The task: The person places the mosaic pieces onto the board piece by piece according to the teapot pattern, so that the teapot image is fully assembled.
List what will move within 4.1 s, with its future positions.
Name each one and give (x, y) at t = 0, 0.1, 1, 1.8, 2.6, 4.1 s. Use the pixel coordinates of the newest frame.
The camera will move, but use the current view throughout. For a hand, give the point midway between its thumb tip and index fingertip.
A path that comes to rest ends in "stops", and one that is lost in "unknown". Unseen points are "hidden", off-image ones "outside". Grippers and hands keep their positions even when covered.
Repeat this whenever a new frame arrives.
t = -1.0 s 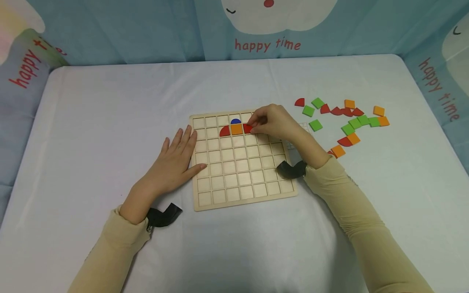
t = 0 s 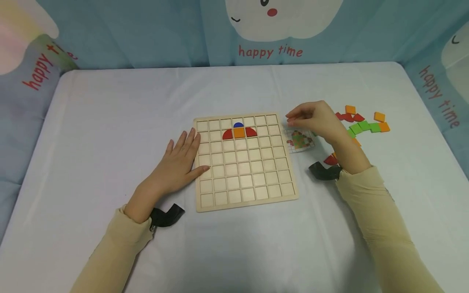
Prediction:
green square tile: (317, 129) (317, 129) (317, 129) (317, 129) (319, 132) (239, 141)
right hand: (284, 120) (291, 119) (317, 121) (315, 128) (316, 130) (237, 138)

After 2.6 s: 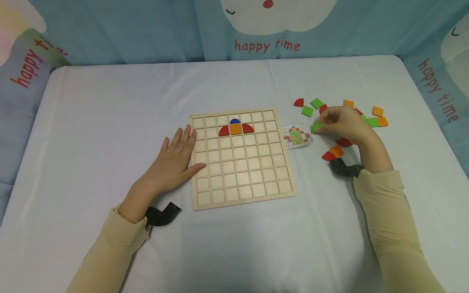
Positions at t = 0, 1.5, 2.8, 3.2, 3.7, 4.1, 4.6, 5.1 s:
green square tile: (317, 128) (236, 138) (225, 142) stops
right hand: (314, 126) (234, 135) (225, 140) (243, 124) (295, 106) (307, 106) (308, 107) (305, 111)

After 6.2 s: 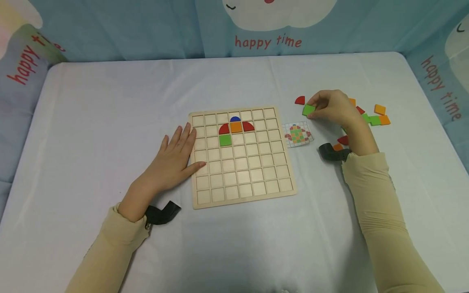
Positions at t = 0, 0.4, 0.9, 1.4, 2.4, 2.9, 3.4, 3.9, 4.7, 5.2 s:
green square tile: (309, 110) (309, 109) (303, 104) (272, 109) (241, 126) (239, 136) stops
right hand: (306, 110) (305, 110) (298, 105) (270, 108) (237, 125) (236, 134) (236, 135) (236, 135) (244, 130) (291, 117)

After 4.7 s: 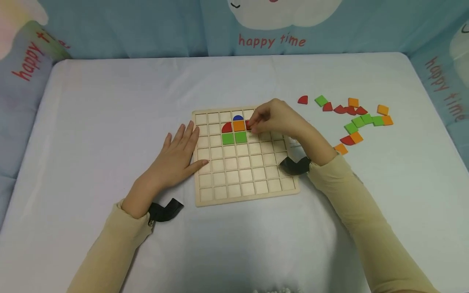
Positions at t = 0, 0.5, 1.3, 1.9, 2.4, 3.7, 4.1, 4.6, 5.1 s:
right hand: (247, 129) (294, 116) (325, 104) (334, 102) (338, 101) (320, 96) (317, 99) (314, 101) (314, 101)

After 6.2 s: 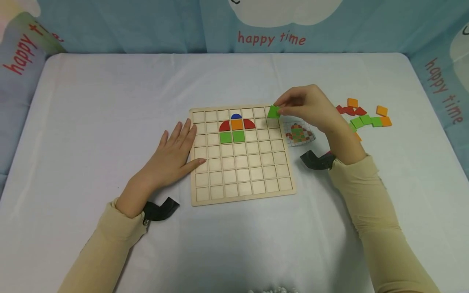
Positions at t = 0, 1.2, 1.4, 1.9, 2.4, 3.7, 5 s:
green square tile: (274, 112) (251, 135) stops
right hand: (273, 108) (252, 131) (251, 131) (275, 118) (314, 108) (325, 108) (318, 114)

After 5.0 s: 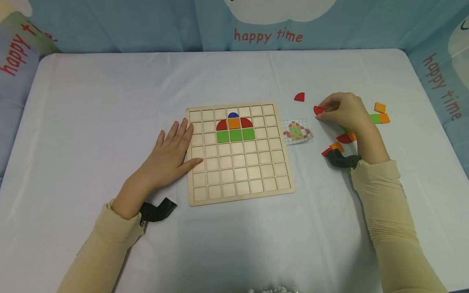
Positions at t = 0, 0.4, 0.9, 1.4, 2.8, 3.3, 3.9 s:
red quarter-circle tile: (319, 110) (319, 110) (320, 107) (321, 105) (304, 108) (294, 112) (270, 124)
right hand: (316, 112) (317, 112) (321, 107) (322, 105) (305, 106) (295, 110) (270, 123)

